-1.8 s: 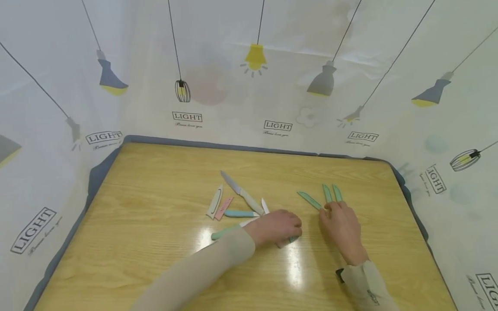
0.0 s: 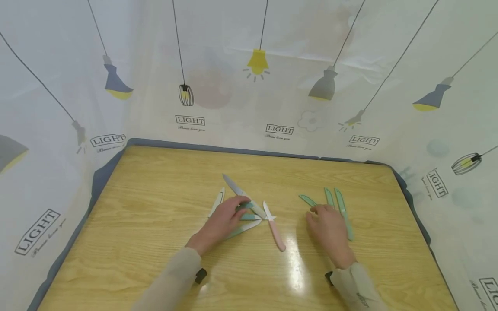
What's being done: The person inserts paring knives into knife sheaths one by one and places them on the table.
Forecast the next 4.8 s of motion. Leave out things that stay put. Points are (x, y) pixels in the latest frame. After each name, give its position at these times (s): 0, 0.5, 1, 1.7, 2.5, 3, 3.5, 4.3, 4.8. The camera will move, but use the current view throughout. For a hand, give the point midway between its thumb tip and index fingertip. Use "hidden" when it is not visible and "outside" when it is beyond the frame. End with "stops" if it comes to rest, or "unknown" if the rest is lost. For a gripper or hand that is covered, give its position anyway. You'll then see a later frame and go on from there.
blue knife sheath: (247, 206) (225, 196) (211, 199) (201, 200) (202, 199) (209, 199) (211, 199) (215, 199) (219, 200)
blue-handled paring knife: (254, 217) (254, 217) (254, 217) (232, 216) (239, 212) (278, 202) (298, 198) (297, 208) (299, 214)
pink-handled paring knife: (273, 225) (273, 225) (273, 225) (273, 225) (280, 214) (278, 231) (283, 231) stops
left hand: (249, 203) (228, 192) (212, 188) (207, 190) (208, 190) (215, 189) (217, 190) (222, 191) (225, 191)
right hand: (307, 210) (290, 210) (260, 211) (238, 213) (243, 210) (274, 199) (291, 195) (298, 203) (302, 210)

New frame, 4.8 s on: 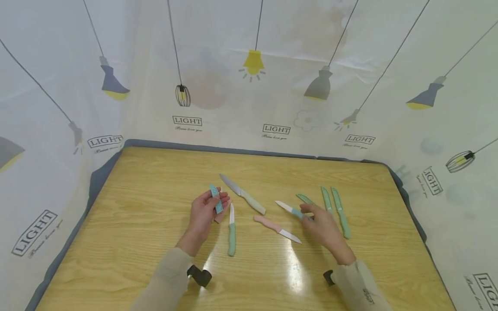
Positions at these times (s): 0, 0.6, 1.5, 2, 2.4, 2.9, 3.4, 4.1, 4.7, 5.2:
blue knife sheath: (216, 200) (220, 199) (231, 197) (236, 192) (239, 192) (241, 192) (241, 192) (245, 194) (247, 197) (249, 201)
blue-handled paring knife: (294, 212) (295, 213) (271, 225) (259, 228) (257, 229) (256, 229) (254, 229) (253, 226) stops
left hand: (222, 190) (226, 190) (237, 188) (241, 183) (243, 184) (245, 184) (247, 186) (250, 188) (252, 191) (254, 193)
right hand: (299, 209) (295, 211) (269, 222) (258, 224) (256, 225) (255, 226) (253, 226) (252, 221) (252, 220) (253, 216)

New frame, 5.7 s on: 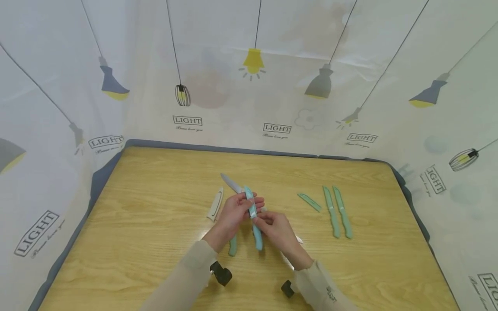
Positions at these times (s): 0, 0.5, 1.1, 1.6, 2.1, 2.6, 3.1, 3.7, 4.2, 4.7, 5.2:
blue knife sheath: (251, 202) (253, 203) (328, 194) (350, 198) stops
blue-handled paring knife: (254, 223) (259, 222) (333, 213) (354, 211) stops
green-handled paring knife with white blade: (233, 243) (233, 243) (233, 243) (233, 243) (233, 243) (233, 243) (233, 243) (233, 243) (233, 243) (231, 229) (233, 229)
left hand: (256, 194) (254, 193) (215, 191) (204, 193) (203, 193) (213, 192) (231, 198) (230, 202) (230, 202) (230, 201) (232, 196)
right hand: (254, 216) (259, 217) (329, 206) (349, 215) (350, 217) (347, 206) (332, 205) (324, 206) (320, 206) (317, 206) (307, 211)

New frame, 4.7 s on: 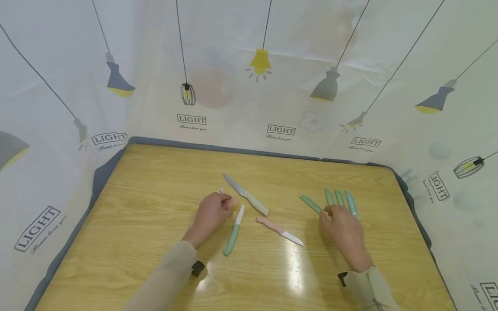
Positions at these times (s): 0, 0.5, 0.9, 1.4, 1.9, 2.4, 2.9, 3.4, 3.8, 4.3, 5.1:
pink-handled paring knife: (279, 230) (279, 230) (279, 230) (272, 226) (273, 227) (277, 227) (278, 227) (276, 223) (278, 223) (279, 222) (267, 228)
left hand: (233, 202) (234, 197) (234, 195) (234, 196) (234, 196) (233, 196) (235, 197) (235, 196) (236, 196) (238, 195) (242, 190)
right hand: (320, 209) (310, 214) (300, 214) (273, 219) (261, 224) (268, 231) (271, 230) (281, 225) (280, 222) (279, 222) (265, 225)

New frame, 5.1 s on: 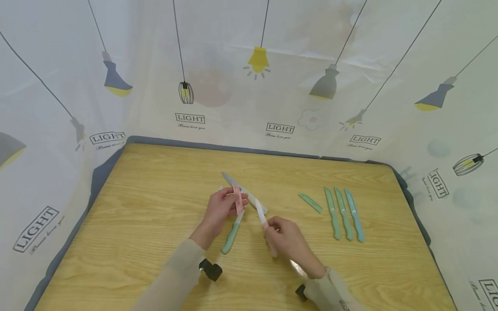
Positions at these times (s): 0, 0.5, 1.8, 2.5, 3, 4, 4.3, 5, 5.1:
pink knife sheath: (238, 200) (240, 197) (242, 194) (245, 195) (247, 196) (249, 199) stops
pink-handled paring knife: (266, 227) (260, 229) (256, 230) (257, 229) (257, 228) (256, 223) stops
left hand: (242, 189) (243, 187) (245, 185) (247, 186) (251, 187) (252, 188) (252, 190) stops
right hand: (265, 223) (257, 225) (255, 227) (254, 226) (255, 224) (253, 219) stops

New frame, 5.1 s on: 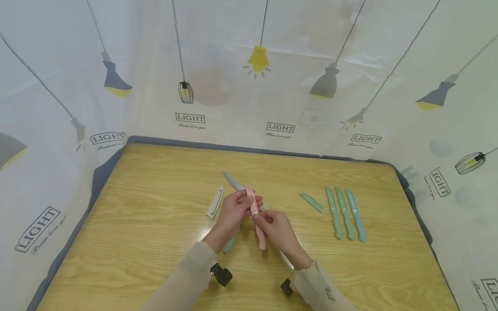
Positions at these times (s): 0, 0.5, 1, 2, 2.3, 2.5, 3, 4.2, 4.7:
pink knife sheath: (252, 200) (254, 204) (296, 197) (325, 197) stops
pink-handled paring knife: (257, 220) (261, 222) (299, 215) (328, 209) (326, 209) (326, 209) hidden (327, 214) (327, 214)
green knife sheath: (312, 202) (312, 202) (312, 202) (312, 202) (312, 202) (312, 202) (309, 201) (288, 209) (259, 213)
left hand: (254, 191) (254, 192) (238, 192) (214, 194) (212, 195) (211, 196) (207, 196) (226, 198) (252, 199)
right hand: (254, 216) (260, 216) (296, 209) (326, 212) (325, 214) (324, 213) (313, 201) (290, 210) (261, 212)

